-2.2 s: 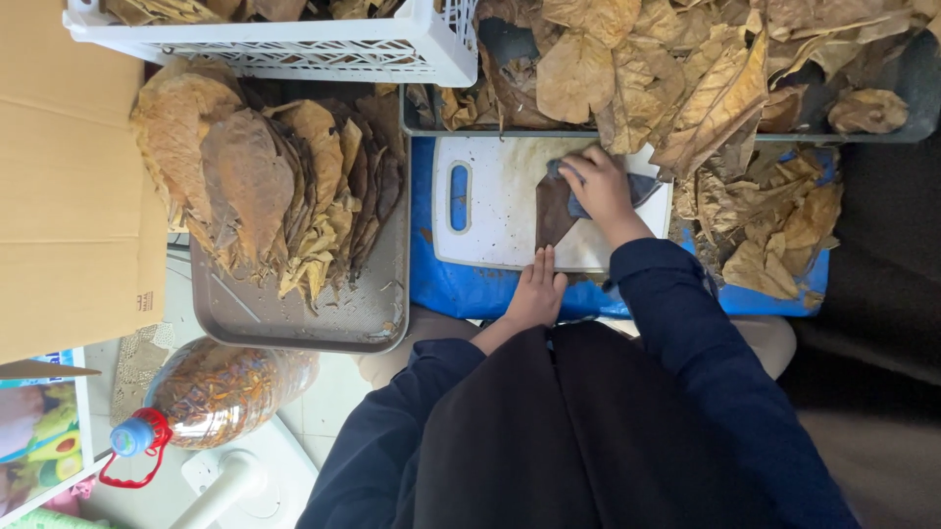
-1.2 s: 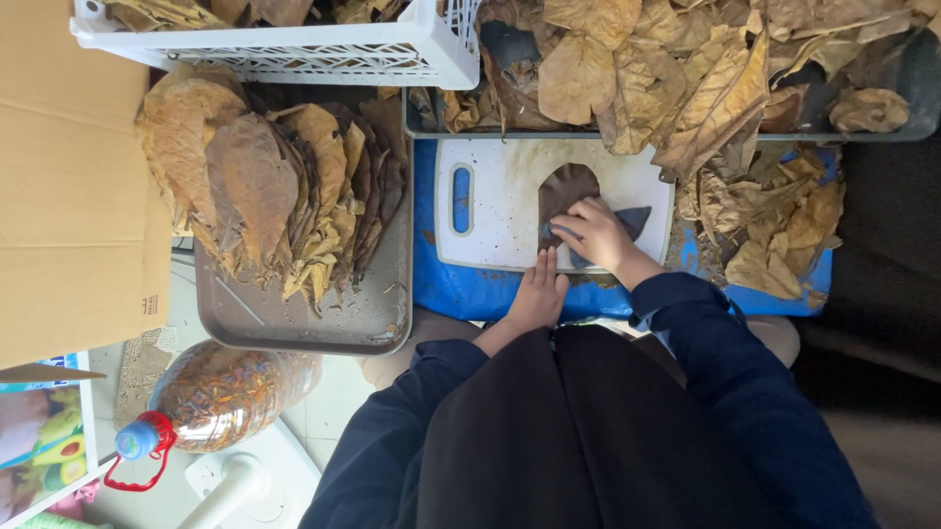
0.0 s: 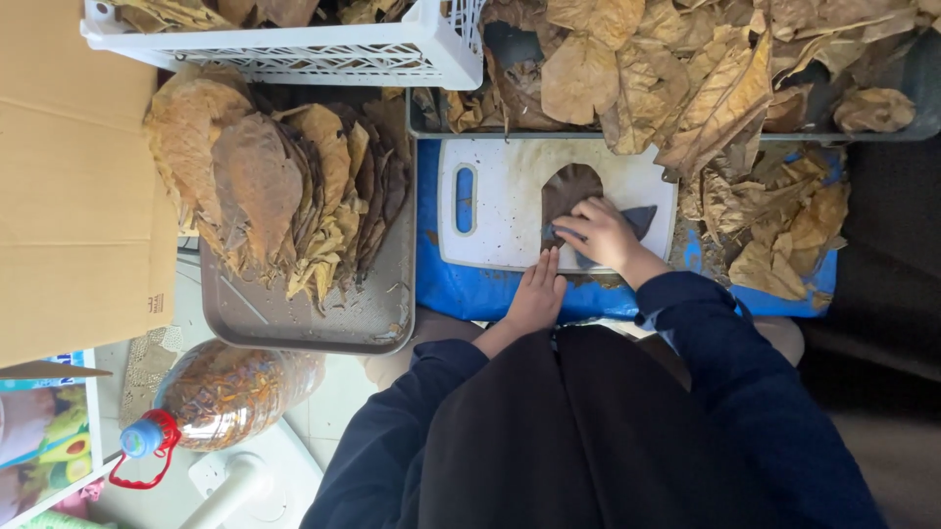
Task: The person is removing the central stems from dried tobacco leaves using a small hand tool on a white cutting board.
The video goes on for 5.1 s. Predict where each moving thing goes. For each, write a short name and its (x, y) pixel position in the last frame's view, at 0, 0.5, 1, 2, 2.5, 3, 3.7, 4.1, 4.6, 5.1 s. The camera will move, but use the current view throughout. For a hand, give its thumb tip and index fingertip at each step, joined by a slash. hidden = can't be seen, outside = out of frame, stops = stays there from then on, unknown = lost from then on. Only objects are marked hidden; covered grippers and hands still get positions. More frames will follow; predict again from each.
blue-grey cloth: (606, 229) (625, 216) (636, 234) (616, 248) (610, 204) (613, 202) (607, 207) (609, 214) (607, 228) (609, 236)
small brown teardrop-shaped leaf: (568, 210) (570, 205) (557, 188) (548, 210) (572, 216) (572, 215) (571, 219) (567, 215) (570, 215) (574, 213)
left hand: (562, 283)/(556, 277) (571, 247)/(564, 238) (565, 220)/(550, 214) (574, 294)/(564, 254) (576, 317)/(571, 265) (576, 321)/(572, 264) (575, 316)/(572, 262) stops
right hand: (556, 228)/(557, 224) (613, 192)/(616, 183) (627, 209)/(631, 199) (579, 222)/(582, 211) (571, 177)/(575, 170) (572, 177)/(578, 171) (566, 184)/(572, 179) (557, 208)/(562, 200) (558, 225)/(563, 220) (560, 237)/(563, 232)

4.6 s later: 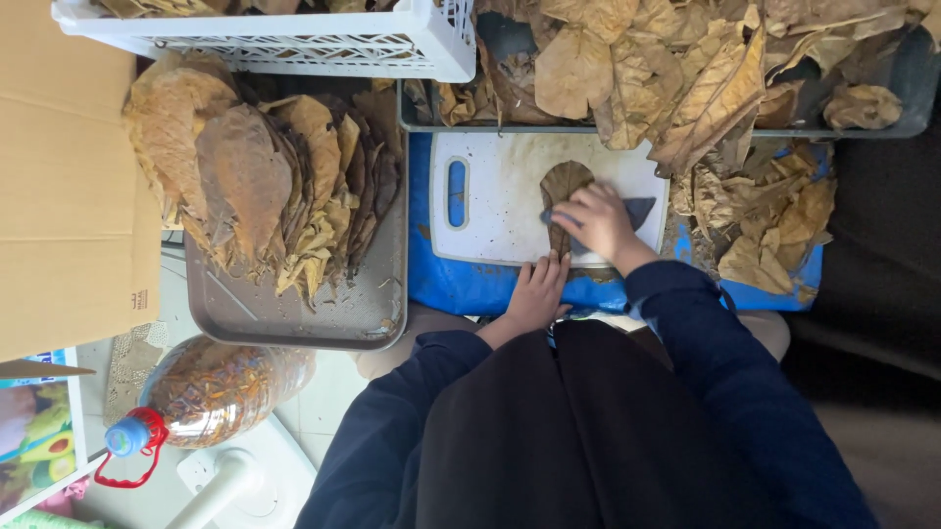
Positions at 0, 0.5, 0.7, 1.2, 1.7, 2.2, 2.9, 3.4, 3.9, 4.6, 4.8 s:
blue-grey cloth: (603, 219) (604, 226) (606, 193) (610, 207) (603, 226) (623, 198) (618, 231) (614, 232) (626, 234) (619, 229) (617, 229)
small brown teardrop-shaped leaf: (565, 206) (569, 203) (566, 206) (565, 204) (567, 203) (567, 203) (258, 166) (246, 186) stops
left hand: (567, 305)/(566, 254) (567, 305)/(568, 254) (566, 305)/(568, 253) (568, 304)/(569, 252) (567, 303)/(567, 253) (563, 251)/(545, 226) (286, 220)/(262, 199) (388, 144)/(382, 124) outside (489, 221)/(488, 218) (509, 238)/(507, 224)
right hand: (553, 215)/(558, 210) (555, 227)/(558, 222) (555, 176)/(564, 172) (556, 205)/(562, 199) (551, 229)/(557, 223) (608, 168)/(616, 163) (605, 204)/(610, 198) (598, 207)/(605, 202) (610, 209)/(618, 201) (608, 205)/(614, 197) (618, 202)/(623, 196)

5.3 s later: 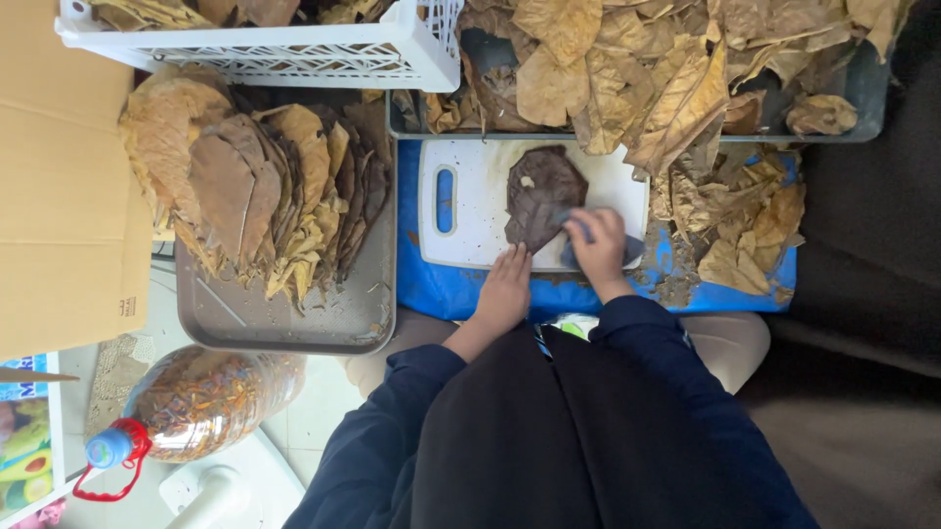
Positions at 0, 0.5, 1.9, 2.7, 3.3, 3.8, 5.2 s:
blue-grey cloth: (594, 242) (586, 192) (553, 219) (573, 171) (569, 170) (571, 186) (607, 230)
left hand: (524, 281)/(530, 252) (529, 275)/(534, 250) (531, 272)/(537, 253) (529, 271)/(537, 250) (530, 274)/(538, 252) (528, 273)/(538, 252) (546, 240)/(542, 235)
right hand: (565, 222)/(572, 211) (549, 170)/(556, 162) (508, 228)/(513, 218) (531, 158)/(537, 147) (533, 153)/(538, 142) (520, 183)/(526, 175) (589, 208)/(597, 200)

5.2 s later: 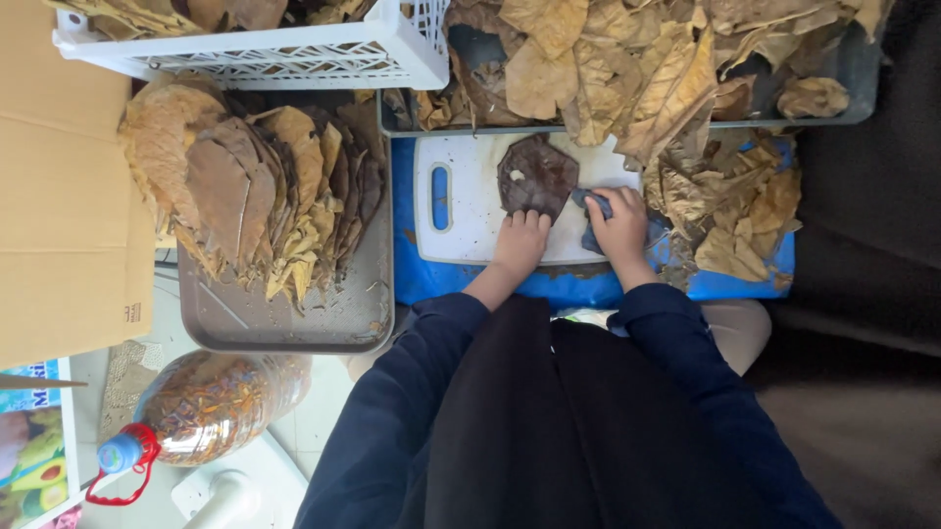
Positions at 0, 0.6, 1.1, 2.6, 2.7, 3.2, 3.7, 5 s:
blue-grey cloth: (603, 220) (605, 219) (572, 226) (574, 170) (567, 172) (571, 168) (565, 163) (577, 173)
left hand: (542, 232)/(538, 227) (506, 232)/(493, 214) (537, 288)/(532, 250) (544, 304)/(533, 253) stops
right hand: (584, 199)/(591, 190) (590, 192)/(596, 187) (524, 233)/(527, 224) (539, 119)/(562, 147) (529, 159)/(536, 148) (534, 136)/(547, 124) (524, 153)/(530, 146) (542, 153)/(544, 144)

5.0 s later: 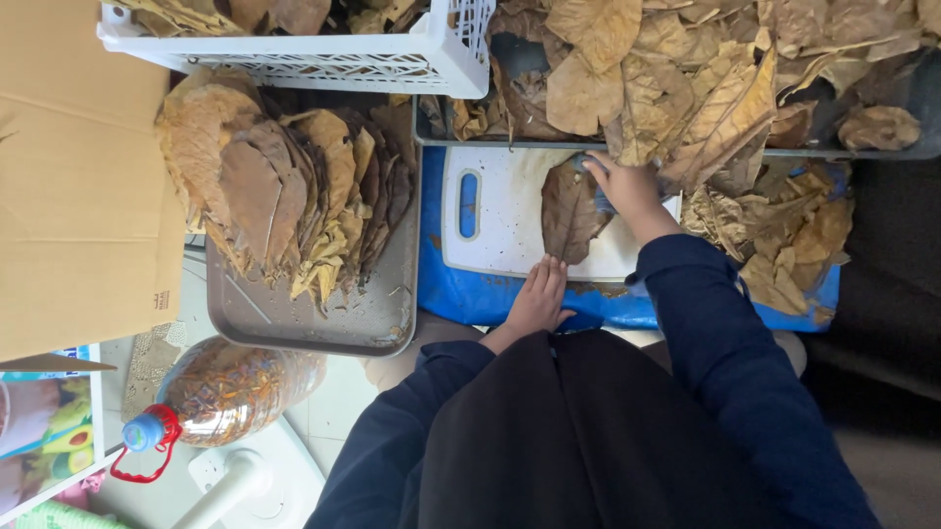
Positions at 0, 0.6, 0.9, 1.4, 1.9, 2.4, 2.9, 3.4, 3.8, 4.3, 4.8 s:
blue-grey cloth: (617, 185) (608, 179) (590, 217) (594, 212) (608, 180) (609, 174) (637, 223) (631, 222) (630, 218) (633, 225) (635, 224)
broad dark brown leaf with holes: (573, 209) (573, 207) (571, 197) (571, 198) (572, 205) (581, 205) (583, 205) (296, 204) (286, 172) (261, 186) (261, 186)
golden tan oval leaf: (594, 26) (594, 26) (594, 26) (594, 26) (594, 26) (594, 26) (594, 26) (594, 26) (594, 26) (594, 26) outside
left hand: (573, 314)/(564, 262) (573, 312)/(563, 260) (573, 313)/(561, 262) (576, 310)/(565, 259) (577, 311)/(567, 259) (582, 312)/(572, 258) (559, 219)/(543, 208) (285, 262)/(295, 263) (325, 215)/(301, 185) (604, 94)/(601, 77) outside
right hand: (582, 163)/(584, 154) (576, 143)/(591, 151) (539, 234)/(541, 225) (549, 212)/(549, 202) (573, 163)/(574, 149) (583, 147)/(590, 149) (638, 196)/(642, 181) (640, 197)/(642, 184) (631, 197)/(633, 184) stops

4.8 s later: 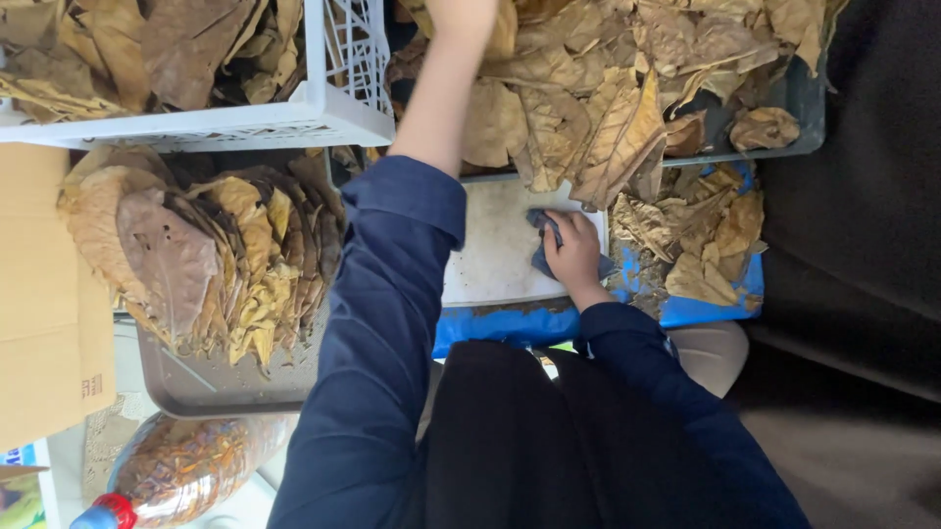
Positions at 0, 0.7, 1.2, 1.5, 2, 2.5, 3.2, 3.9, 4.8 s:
blue-grey cloth: (554, 244) (562, 234) (549, 245) (540, 241) (530, 257) (531, 218) (529, 228) (536, 255) (536, 202)
golden tan oval leaf: (488, 23) (492, 249) (497, 221) (496, 218) (507, 214) (504, 219) (510, 218) stops
left hand: (542, 20)/(541, 9) (454, 239)/(458, 236) (500, 311)/(501, 280) (500, 314)/(504, 282) (499, 313)/(505, 283) (496, 315)/(509, 288) (499, 317)/(511, 297) (497, 317)/(514, 296) (502, 330)/(515, 296)
right hand: (547, 226)/(546, 212) (565, 217)/(566, 202) (542, 223)/(549, 205) (492, 233)/(494, 225) (487, 257)/(480, 251) (496, 210)/(493, 197) (492, 230)/(487, 223) (498, 263)/(494, 257) (518, 173)/(518, 135)

